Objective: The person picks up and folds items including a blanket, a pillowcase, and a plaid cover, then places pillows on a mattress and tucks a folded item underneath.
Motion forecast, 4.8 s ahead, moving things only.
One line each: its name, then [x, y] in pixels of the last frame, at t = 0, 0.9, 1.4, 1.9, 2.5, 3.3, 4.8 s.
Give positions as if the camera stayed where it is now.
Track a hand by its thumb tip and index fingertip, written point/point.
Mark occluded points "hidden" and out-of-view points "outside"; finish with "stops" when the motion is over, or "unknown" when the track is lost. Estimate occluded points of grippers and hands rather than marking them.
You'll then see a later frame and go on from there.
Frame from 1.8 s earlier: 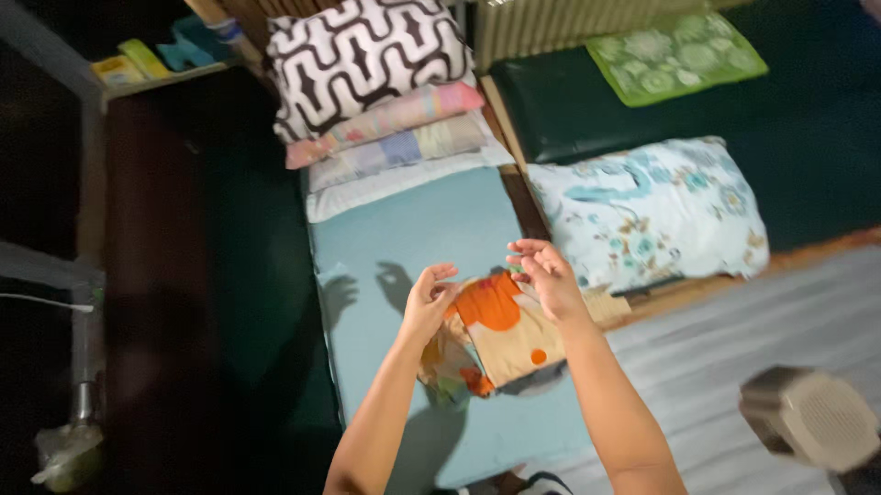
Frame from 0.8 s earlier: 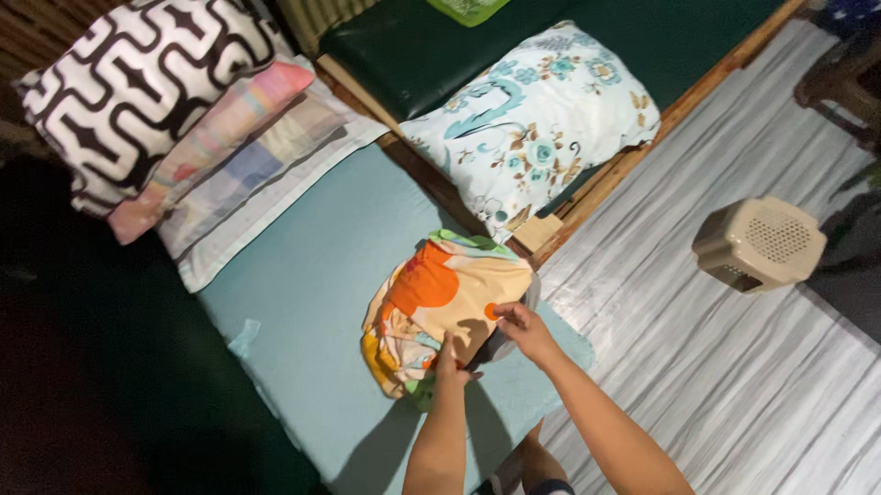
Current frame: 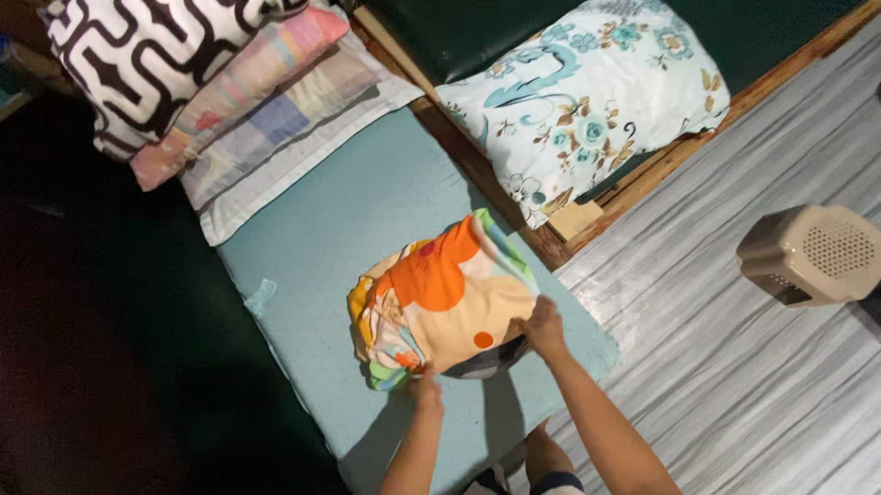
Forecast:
orange floral folded sheet: [443, 302] [432, 309] [438, 372] [528, 363] [493, 326] outside outside
left hand: [434, 354]/[425, 358] [382, 347]/[392, 323] [366, 418]/[373, 369] [368, 420]/[400, 378] [509, 353]/[495, 327] [645, 489]/[632, 415] [770, 439]/[682, 379]
right hand: [512, 314]/[542, 291] [534, 338]/[528, 299] [541, 372]/[509, 357] [602, 357]/[599, 353] [633, 275]/[624, 240] [709, 439]/[718, 431] outside

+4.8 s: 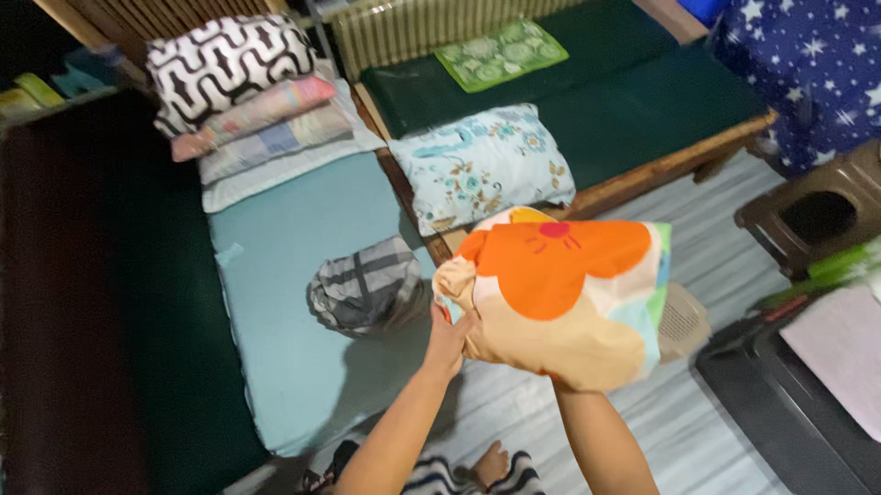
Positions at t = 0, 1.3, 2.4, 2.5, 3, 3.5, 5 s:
orange floral folded sheet: [553, 296] [606, 302] [513, 332] [512, 334] [496, 356] [475, 366] [495, 389]
left hand: [476, 313]/[448, 286] [526, 329]/[526, 310] [444, 368]/[460, 352] [444, 365]/[459, 351] [459, 379]/[468, 374] [452, 383]/[453, 369] [423, 364]/[424, 363]
right hand: [579, 295]/[553, 280] [591, 308]/[563, 302] [505, 310]/[481, 313] [507, 313]/[483, 318] [558, 307]/[535, 306] [488, 350]/[465, 316] [481, 386]/[469, 383]

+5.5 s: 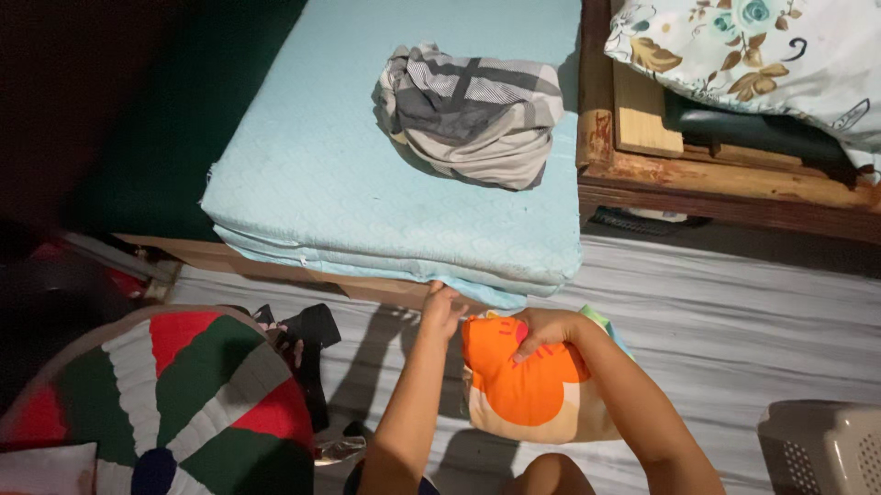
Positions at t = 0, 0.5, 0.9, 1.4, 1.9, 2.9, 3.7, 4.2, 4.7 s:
orange floral folded sheet: [540, 378] [540, 377] [534, 372] [525, 359] [490, 287] [443, 274] hidden hidden hidden
left hand: [455, 296]/[451, 273] [454, 293]/[445, 283] [449, 289]/[445, 285] [446, 265]/[452, 241] [451, 266]/[458, 239] [451, 274]/[455, 258] [432, 270]/[450, 262] [433, 278]/[455, 268] [454, 273]/[471, 275]
right hand: [517, 365]/[496, 346] [518, 366]/[495, 346] [521, 354]/[505, 335] [541, 313]/[532, 312] [525, 277]/[507, 261] [471, 261]/[463, 249] [447, 280]/[454, 255] [448, 290]/[451, 262] [454, 297]/[455, 267]

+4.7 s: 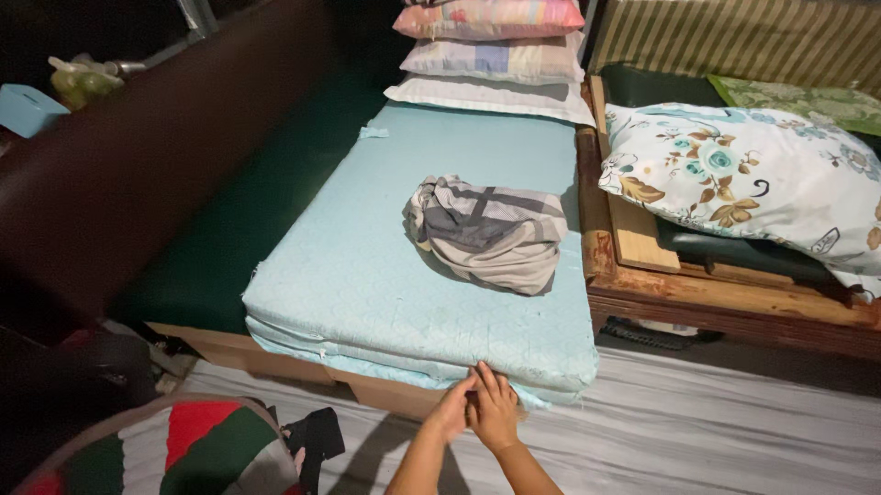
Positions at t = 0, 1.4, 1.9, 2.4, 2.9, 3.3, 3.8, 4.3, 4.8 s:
white pillow with blue flowers: [743, 182] [743, 182] [743, 182] [743, 182] [752, 159] [858, 74] [823, 112] [839, 67] outside
left hand: [473, 378]/[488, 381] [572, 422]/[556, 355] [642, 269]/[616, 231] [649, 190]/[595, 177] [693, 151]/[675, 164] outside/[878, 40] [625, 31]/[615, 51] [708, 104]/[718, 126] outside
right hand: [473, 403]/[474, 372] [642, 363]/[641, 324] [839, 230]/[842, 200] [824, 195]/[827, 174] [817, 194]/[820, 162] outside outside outside outside

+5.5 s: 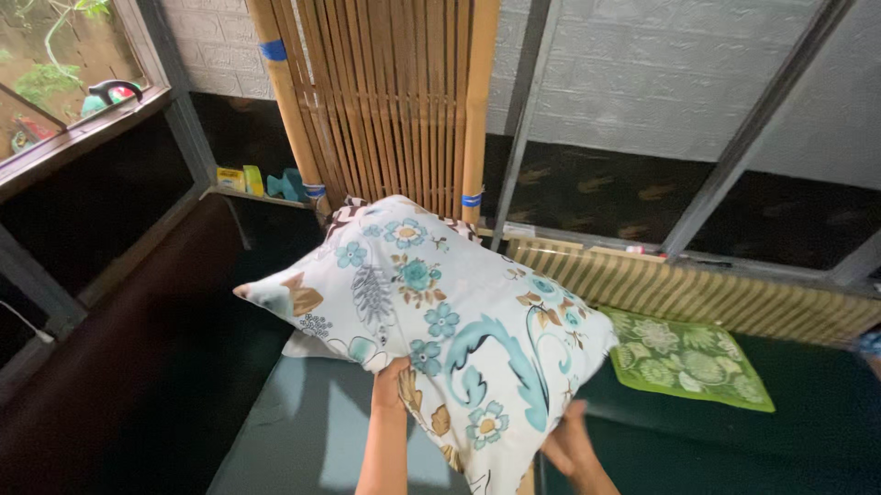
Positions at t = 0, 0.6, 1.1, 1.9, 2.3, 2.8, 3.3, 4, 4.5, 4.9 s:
white pillow with blue flowers: [440, 323] [415, 274] [400, 270] [405, 237] [400, 248] [396, 236] stops
left hand: [404, 361]/[403, 339] [389, 320]/[387, 319] [393, 305]/[389, 292] [410, 283]/[395, 275] [412, 291]/[390, 279] [415, 310]/[400, 291] [414, 415]/[405, 389] outside outside outside
right hand: [575, 395]/[525, 381] [504, 328]/[508, 309] [478, 341]/[480, 325] [477, 302]/[494, 275] [470, 306]/[488, 278] [468, 312]/[483, 289] [470, 410]/[478, 382] outside outside outside

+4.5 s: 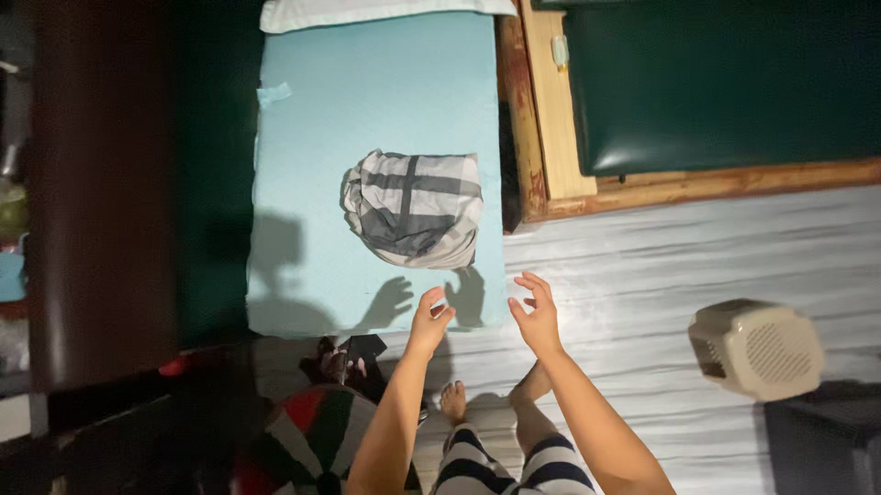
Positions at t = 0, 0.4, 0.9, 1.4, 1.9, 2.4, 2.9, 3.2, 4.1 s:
gray plaid cover: [413, 209] [413, 209] [413, 209] [413, 209] [454, 244] [586, 379] outside [858, 472] outside
left hand: [451, 307]/[440, 288] [441, 306]/[433, 320] [436, 310]/[441, 310] [452, 301]/[455, 312] [460, 258]/[454, 248] [587, 377]/[596, 330] [827, 451]/[827, 416] [847, 423]/[861, 382] outside
right hand: [510, 301]/[516, 280] [500, 309]/[505, 291] [474, 284]/[479, 264] [474, 263]/[480, 242] [513, 289]/[530, 256] [658, 411]/[695, 354] [850, 445]/[875, 422] outside outside

